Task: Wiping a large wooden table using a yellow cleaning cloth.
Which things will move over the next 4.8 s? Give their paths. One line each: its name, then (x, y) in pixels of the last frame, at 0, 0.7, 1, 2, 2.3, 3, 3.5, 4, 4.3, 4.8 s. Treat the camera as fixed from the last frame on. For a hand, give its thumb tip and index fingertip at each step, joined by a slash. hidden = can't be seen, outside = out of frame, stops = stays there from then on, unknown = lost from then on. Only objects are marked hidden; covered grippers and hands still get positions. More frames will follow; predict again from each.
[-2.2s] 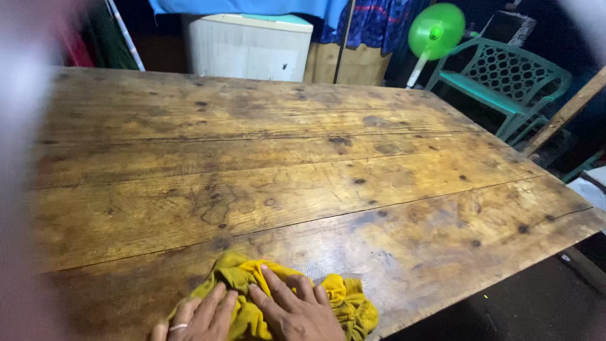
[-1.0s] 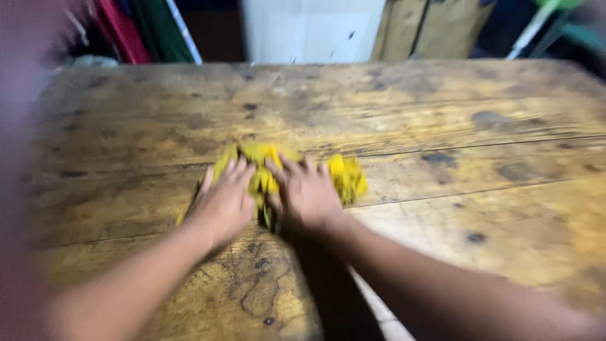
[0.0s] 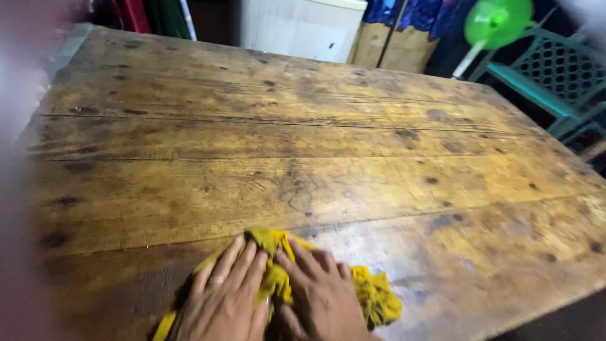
yellow cleaning cloth: (275, 282) (266, 101) (269, 126) (261, 283) (264, 182) (266, 123) (302, 282) (332, 262) (339, 164) (334, 121)
left hand: (269, 301)/(262, 247) (261, 106)/(253, 89) (262, 135)/(256, 113) (246, 300)/(245, 248) (253, 187)/(252, 158) (255, 139)/(253, 109) (288, 302)/(284, 269) (326, 277)/(321, 233) (332, 166)/(327, 145) (329, 127)/(324, 108)
right hand: (282, 312)/(278, 250) (268, 105)/(268, 92) (270, 136)/(270, 108) (266, 307)/(259, 245) (269, 192)/(264, 155) (268, 130)/(268, 108) (320, 304)/(306, 261) (341, 284)/(334, 230) (344, 170)/(340, 143) (337, 123)/(335, 104)

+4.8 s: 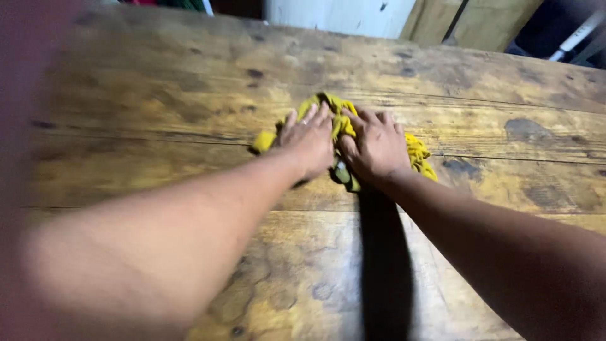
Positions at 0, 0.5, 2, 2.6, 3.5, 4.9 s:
yellow cleaning cloth: (341, 134) outside (464, 162) outside (565, 176) outside
left hand: (332, 142)/(331, 111) outside/(323, 330) (450, 168)/(441, 140) outside (562, 173)/(550, 143) outside
right hand: (343, 140)/(345, 109) outside/(353, 332) (474, 171)/(472, 138) outside (572, 178)/(572, 148) outside

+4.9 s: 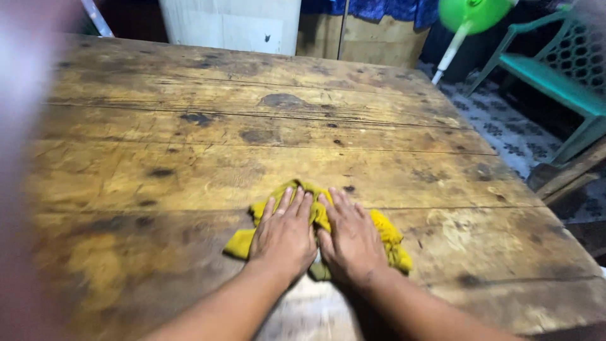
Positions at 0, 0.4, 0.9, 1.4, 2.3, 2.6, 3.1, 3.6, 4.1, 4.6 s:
yellow cleaning cloth: (318, 224) (331, 129) (332, 121) (386, 234) (403, 179) (390, 128) (407, 152) (489, 289) (476, 247) (439, 160)
left hand: (310, 226)/(305, 193) (329, 127)/(321, 110) (326, 126)/(322, 109) (378, 252)/(373, 216) (403, 175)/(390, 154) (391, 124)/(381, 110) (408, 158)/(398, 141) (497, 307)/(474, 268) (487, 255)/(461, 224) (443, 162)/(425, 145)
right hand: (321, 233)/(325, 195) (333, 132)/(336, 114) (338, 127)/(335, 106) (398, 251)/(394, 211) (405, 182)/(404, 158) (393, 132)/(393, 114) (414, 162)/(410, 133) (500, 304)/(492, 258) (482, 255)/(474, 220) (444, 168)/(436, 142)

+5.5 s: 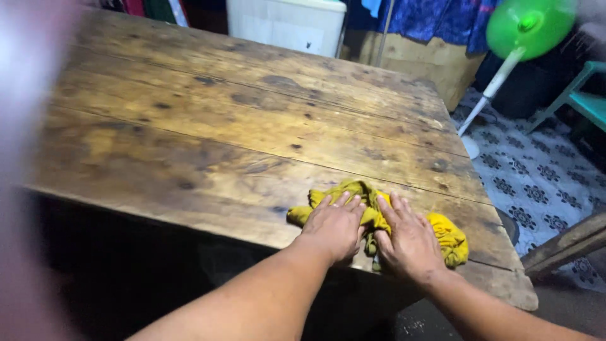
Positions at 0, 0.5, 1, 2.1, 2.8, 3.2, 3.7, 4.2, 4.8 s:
yellow cleaning cloth: (372, 222) (339, 210) (339, 119) (266, 215) (279, 139) (292, 95) (272, 121) (188, 208) (195, 151)
left hand: (362, 231)/(361, 207) (331, 209)/(328, 184) (333, 117)/(332, 106) (248, 228)/(255, 202) (271, 141)/(274, 127) (285, 96)/(286, 86) (261, 129)/(267, 116) (172, 220)/(187, 195) (187, 152)/(193, 135)
right hand: (379, 234)/(384, 196) (342, 216)/(347, 181) (338, 120)/(344, 103) (269, 228)/(268, 192) (275, 138)/(281, 123) (288, 93)/(293, 85) (269, 125)/(276, 107) (182, 221)/(195, 187) (191, 151)/(201, 132)

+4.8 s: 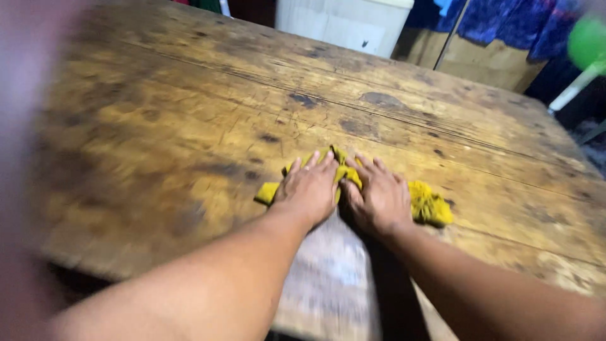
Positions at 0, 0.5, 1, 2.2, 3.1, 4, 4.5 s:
yellow cleaning cloth: (344, 184) (341, 101) (330, 140) (266, 123) (213, 156) (166, 151) (205, 88)
left hand: (335, 186)/(335, 162) (336, 101)/(332, 87) (317, 147)/(321, 131) (253, 121)/(262, 103) (196, 164)/(211, 140) (156, 154)/(169, 131) (200, 87)/(204, 75)
right hand: (344, 185)/(349, 160) (340, 102)/(344, 91) (330, 146)/(335, 122) (261, 120)/(269, 105) (211, 167)/(222, 135) (159, 151)/(170, 129) (199, 81)/(208, 71)

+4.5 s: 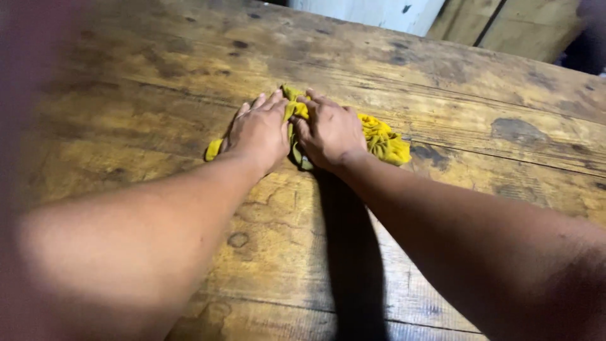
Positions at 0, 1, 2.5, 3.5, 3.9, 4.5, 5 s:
yellow cleaning cloth: (295, 125) outside outside (303, 118) (277, 185) outside (361, 212)
left hand: (287, 124)/(283, 102) outside/(98, 315) outside (281, 131)/(297, 92) (250, 194)/(273, 157) outside (344, 217)/(354, 181)
right hand: (295, 122)/(299, 100) outside/(115, 320) outside (307, 116)/(311, 94) (279, 199)/(288, 154) outside (368, 225)/(369, 180)

